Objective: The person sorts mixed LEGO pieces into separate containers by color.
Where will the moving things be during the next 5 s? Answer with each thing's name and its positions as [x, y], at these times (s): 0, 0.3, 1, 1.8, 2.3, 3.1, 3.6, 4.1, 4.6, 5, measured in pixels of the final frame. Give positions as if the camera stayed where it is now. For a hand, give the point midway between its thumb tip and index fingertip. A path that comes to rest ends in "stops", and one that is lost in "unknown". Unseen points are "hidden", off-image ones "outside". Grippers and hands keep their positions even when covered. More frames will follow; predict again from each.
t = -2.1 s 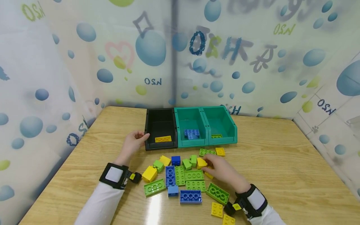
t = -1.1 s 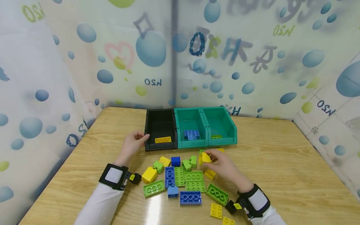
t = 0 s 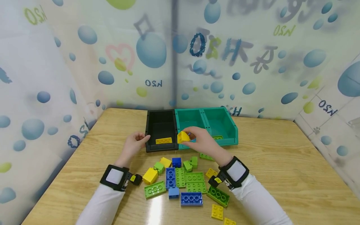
yellow sloped brick: [183, 137] [172, 134] [162, 134] [160, 137] stops
right hand: [179, 138] [168, 135] [159, 134] [152, 143] [153, 143] [178, 150] [200, 161] [212, 177] [213, 189] [210, 192]

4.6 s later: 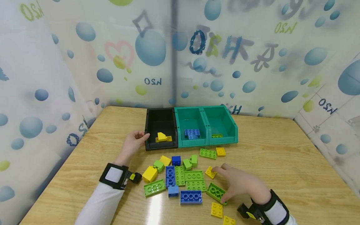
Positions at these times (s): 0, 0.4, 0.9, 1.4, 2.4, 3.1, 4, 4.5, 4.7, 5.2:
long green brick: [217, 193] [216, 191] [216, 186] [214, 176] [222, 126] [215, 127] stops
right hand: [212, 187] [209, 190] [210, 188] [209, 175] [219, 127] [215, 129] [213, 127] [216, 130] [218, 134] [219, 143]

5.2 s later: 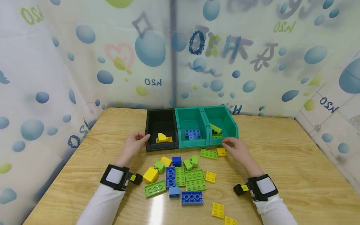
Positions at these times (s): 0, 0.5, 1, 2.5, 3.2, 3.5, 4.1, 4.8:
small yellow square plate: [221, 152] [221, 152] [222, 153] [221, 149] [210, 135] [196, 128] [173, 129] [170, 134]
right hand: [220, 143] [217, 150] [216, 154] [216, 150] [205, 137] [192, 129] [168, 131] [166, 137]

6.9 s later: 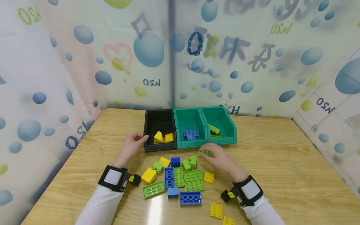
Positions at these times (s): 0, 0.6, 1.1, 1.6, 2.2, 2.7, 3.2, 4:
small yellow square plate: [209, 178] [209, 179] [208, 178] [212, 175] [217, 172] [217, 173] [218, 174] [215, 154]
right hand: [196, 153] [200, 168] [200, 170] [201, 169] [208, 175] [211, 176] [213, 176] [208, 156]

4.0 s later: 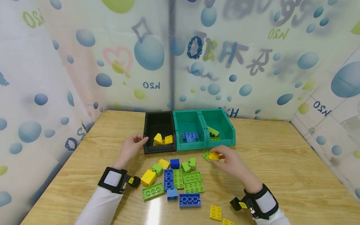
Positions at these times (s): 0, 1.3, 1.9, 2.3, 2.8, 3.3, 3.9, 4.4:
small yellow square plate: [214, 156] [169, 137] [167, 142] [165, 142] [163, 142] [165, 142] stops
right hand: [207, 158] [164, 138] [161, 143] [161, 143] [162, 142] [162, 143] [168, 139] [185, 144]

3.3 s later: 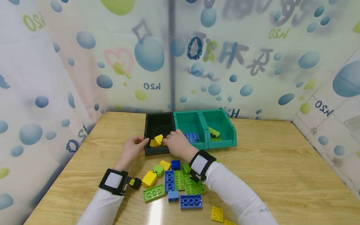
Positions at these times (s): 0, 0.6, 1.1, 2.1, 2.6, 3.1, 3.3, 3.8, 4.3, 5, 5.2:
right hand: [162, 144] [169, 141] [186, 145] [212, 148] [208, 155] [204, 158] stops

